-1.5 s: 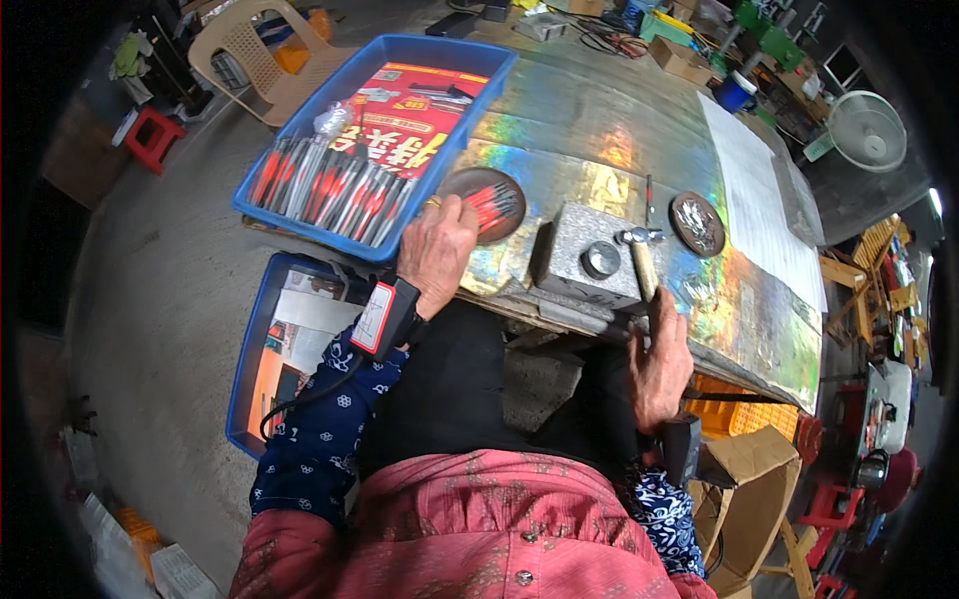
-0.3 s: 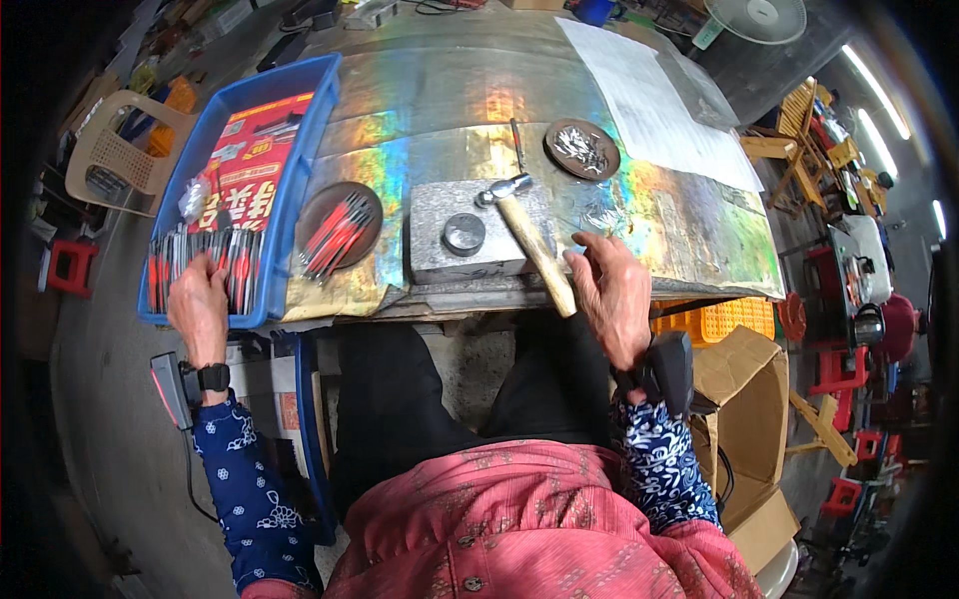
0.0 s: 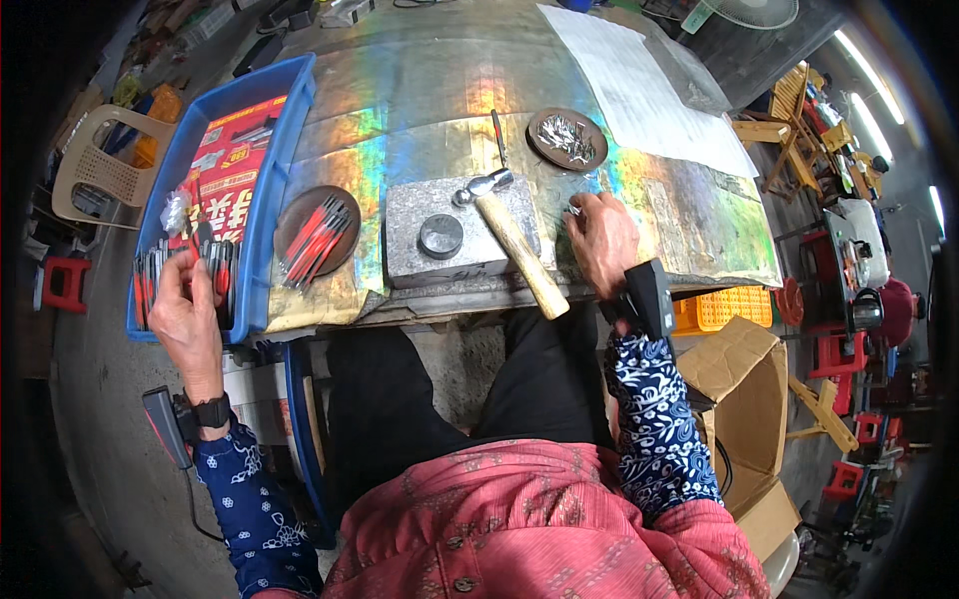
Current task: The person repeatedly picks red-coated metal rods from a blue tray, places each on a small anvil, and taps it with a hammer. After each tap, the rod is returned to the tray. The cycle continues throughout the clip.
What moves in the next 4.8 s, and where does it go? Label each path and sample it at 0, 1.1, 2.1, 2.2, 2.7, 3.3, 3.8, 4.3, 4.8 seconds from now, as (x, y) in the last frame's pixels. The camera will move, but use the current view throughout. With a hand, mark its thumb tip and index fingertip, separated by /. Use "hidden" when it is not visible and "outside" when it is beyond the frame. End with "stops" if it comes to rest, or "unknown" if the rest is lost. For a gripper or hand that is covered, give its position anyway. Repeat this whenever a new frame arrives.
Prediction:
single red-coated metal rod: (193, 252) (401, 217) (397, 257) (399, 261) (399, 269) (395, 268) (386, 202) (406, 197) (441, 209)
left hand: (200, 263)/(195, 253) (409, 230)/(407, 217) (416, 268)/(425, 256) (415, 273)/(424, 261) (411, 277)/(421, 265) (419, 278)/(419, 260) (409, 213)/(407, 202) (423, 209)/(424, 199) (442, 223)/(435, 217)
right hand: (569, 215)/(578, 209) (565, 212)/(571, 205) (479, 309)/(477, 297) (477, 312)/(474, 301) (482, 309)/(483, 306) (471, 308)/(481, 303) (527, 284)/(535, 240) (530, 290)/(537, 233) (548, 269)/(554, 226)

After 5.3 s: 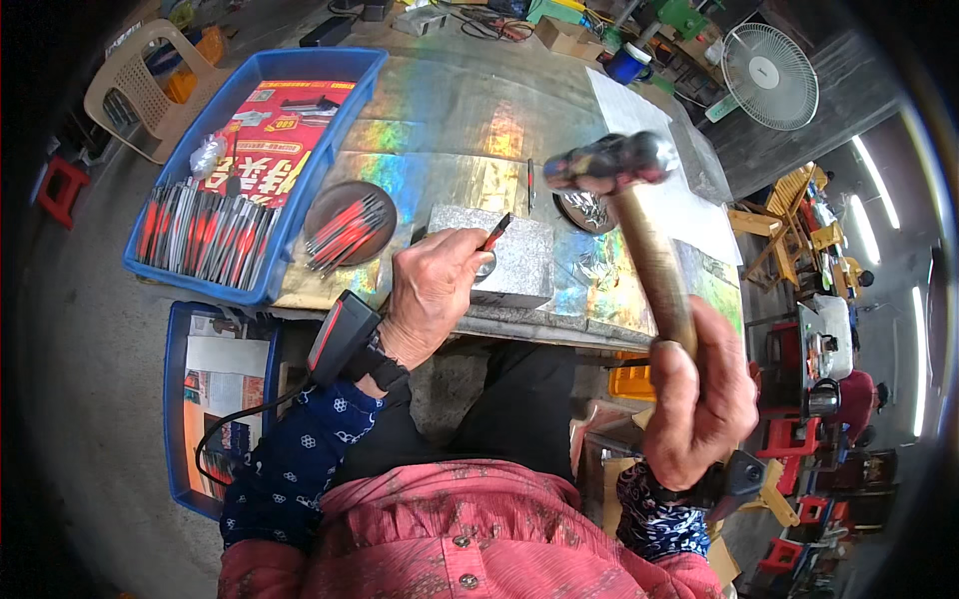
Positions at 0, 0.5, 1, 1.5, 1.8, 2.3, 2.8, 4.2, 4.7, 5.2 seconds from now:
ball-peen hammer with wooden handle: (647, 247) (594, 240) (614, 237) (573, 260) (550, 266) (530, 269) (526, 260) stops
single red-coated metal rod: (490, 241) (491, 243) (491, 244) (455, 206) (412, 214) (379, 223) hidden hidden hidden hidden
bunch of red-coated metal rods: (345, 232) (345, 232) (345, 232) (345, 232) (345, 232) (345, 232) (345, 232) (362, 208) (349, 188) (348, 196)
left hand: (482, 253)/(481, 238) (484, 253)/(485, 235) (484, 253)/(482, 237) (467, 232)/(470, 222) (433, 227)/(438, 226) (394, 236)/(399, 227) (329, 240)/(330, 237) (356, 218)/(352, 205) (368, 192)/(353, 178) (373, 187)/(362, 187)
right hand: (666, 349)/(682, 305) (625, 320)/(631, 284) (633, 319)/(633, 289) (590, 309)/(597, 287) (564, 308)/(579, 281) (530, 316)/(553, 282) stops

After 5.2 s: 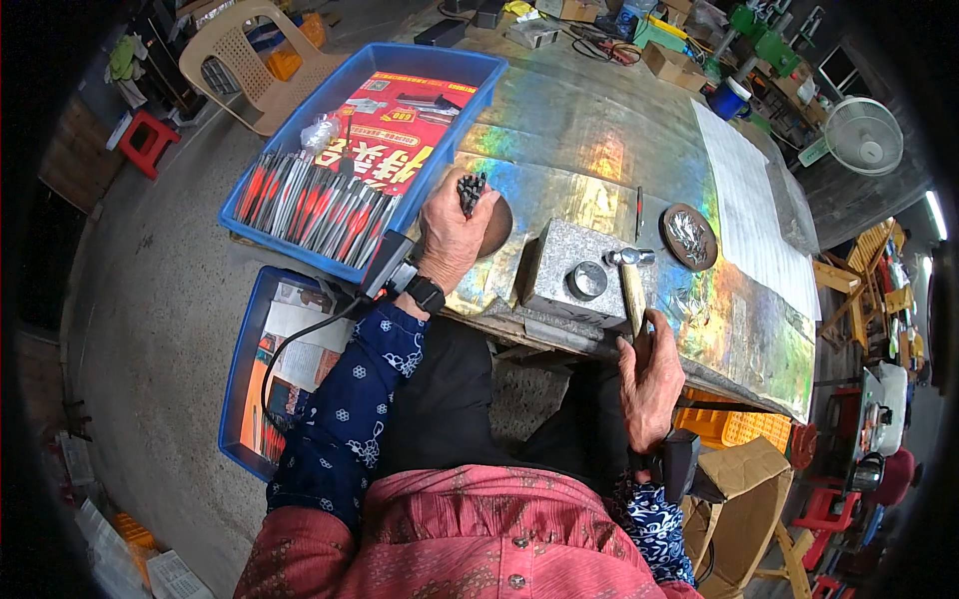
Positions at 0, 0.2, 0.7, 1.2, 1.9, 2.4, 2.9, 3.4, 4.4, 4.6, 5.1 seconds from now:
bunch of red-coated metal rods: (469, 196) (471, 196) (273, 320) (215, 406) (260, 429) (257, 425) hidden hidden hidden hidden hidden
left hand: (491, 191)/(479, 190) (499, 189)/(486, 190) (374, 229)/(358, 204) (231, 386)/(227, 392) (273, 414)/(257, 408) (278, 416)/(258, 408) (277, 414)/(254, 407) (241, 339)/(233, 326) (307, 190)/(321, 160) (303, 191)/(316, 159) (294, 186)/(301, 153)
right hand: (626, 345)/(653, 312) (628, 342)/(654, 309) (645, 329)/(660, 299) (652, 311)/(672, 285) (656, 311)/(677, 284) (651, 312)/(676, 281) (648, 316)/(670, 286) (640, 329)/(664, 294) (623, 345)/(655, 302) (621, 343)/(651, 306) (680, 330)/(688, 318)

